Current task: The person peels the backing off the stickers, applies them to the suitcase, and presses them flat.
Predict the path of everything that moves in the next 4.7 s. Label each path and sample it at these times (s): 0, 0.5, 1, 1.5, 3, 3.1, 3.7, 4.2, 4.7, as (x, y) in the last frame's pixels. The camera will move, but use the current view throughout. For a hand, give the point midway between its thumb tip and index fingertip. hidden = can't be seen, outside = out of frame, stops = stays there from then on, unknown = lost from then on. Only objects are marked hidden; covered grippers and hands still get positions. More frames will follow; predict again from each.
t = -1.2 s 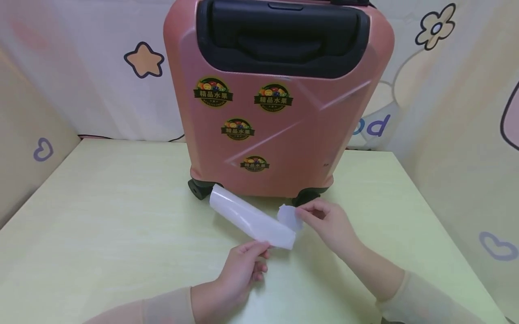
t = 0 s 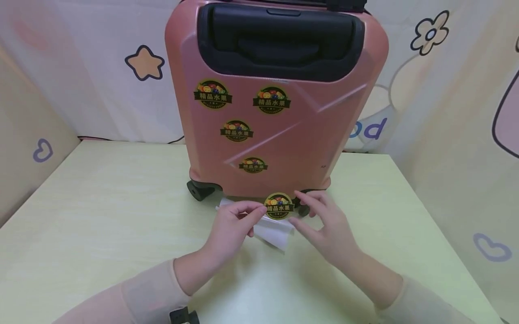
round fruit sticker: (279, 206) (278, 198) (287, 183) (288, 169) (290, 148) stops
left hand: (269, 208) (266, 200) (258, 146) (284, 97) unknown
right hand: (289, 206) (290, 204) (302, 190) (304, 176) (302, 157) (302, 157) (302, 156) (301, 156) (302, 170)

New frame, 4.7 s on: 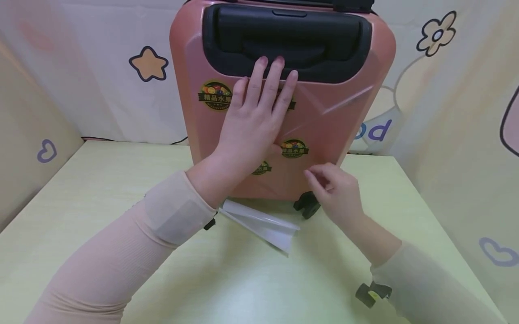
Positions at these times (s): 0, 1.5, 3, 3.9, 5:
left hand: (291, 118) (291, 100) (292, 99) unknown
right hand: (306, 172) (289, 173) (298, 166) (277, 163) (291, 165)

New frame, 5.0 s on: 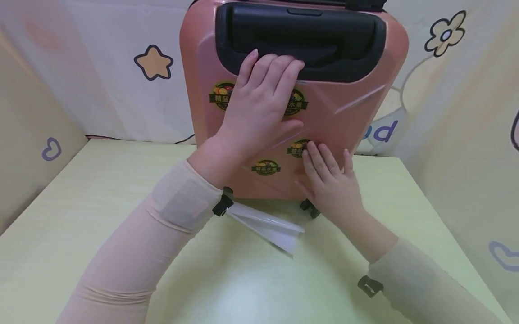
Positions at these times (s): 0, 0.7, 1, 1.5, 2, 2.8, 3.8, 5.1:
white sticker backing sheet: (267, 227) (267, 227) (267, 227) (267, 227) (267, 227) (267, 227) (276, 230) (256, 244)
right hand: (298, 165) (299, 161) (299, 170) (287, 172) (307, 173) (282, 187) (289, 245) (294, 214)

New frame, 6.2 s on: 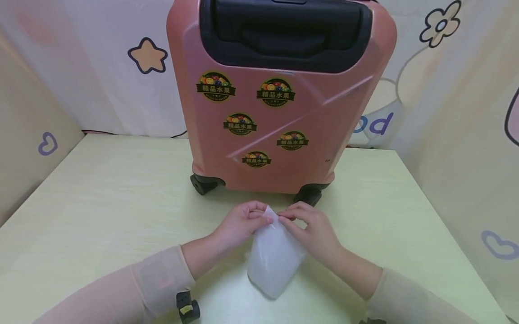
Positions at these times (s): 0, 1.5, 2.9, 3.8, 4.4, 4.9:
white sticker backing sheet: (274, 253) (245, 235) (242, 231) stops
round fruit sticker: hidden (290, 208) (285, 193) (300, 185) (302, 172) (300, 167)
left hand: (274, 213) (261, 214) (278, 196) (273, 192) (283, 150) (283, 178)
right hand: (280, 216) (301, 204) (297, 192) (313, 186) (315, 176) (313, 172)

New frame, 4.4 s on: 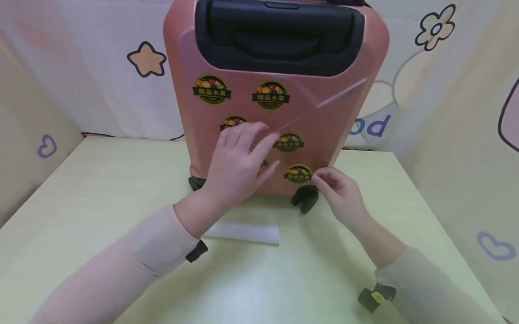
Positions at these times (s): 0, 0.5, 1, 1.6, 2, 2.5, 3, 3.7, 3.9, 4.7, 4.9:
left hand: (279, 151) (280, 179) (277, 172) (279, 167) (279, 171) (279, 171) (279, 175) (286, 180) (285, 169) (270, 91) (270, 80)

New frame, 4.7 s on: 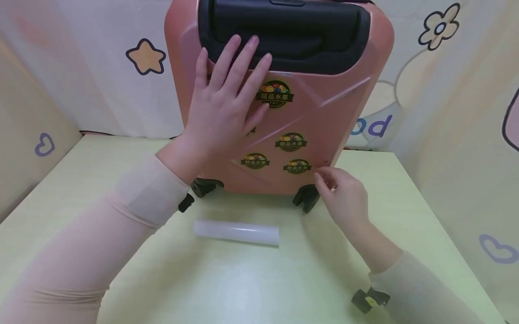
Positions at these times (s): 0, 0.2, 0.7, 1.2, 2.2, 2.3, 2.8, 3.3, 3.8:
left hand: (273, 90) (273, 79) (279, 77) stops
right hand: (314, 174) (308, 185) (284, 190) (299, 187) (293, 179) (297, 178) (283, 180) (303, 180) (282, 184)

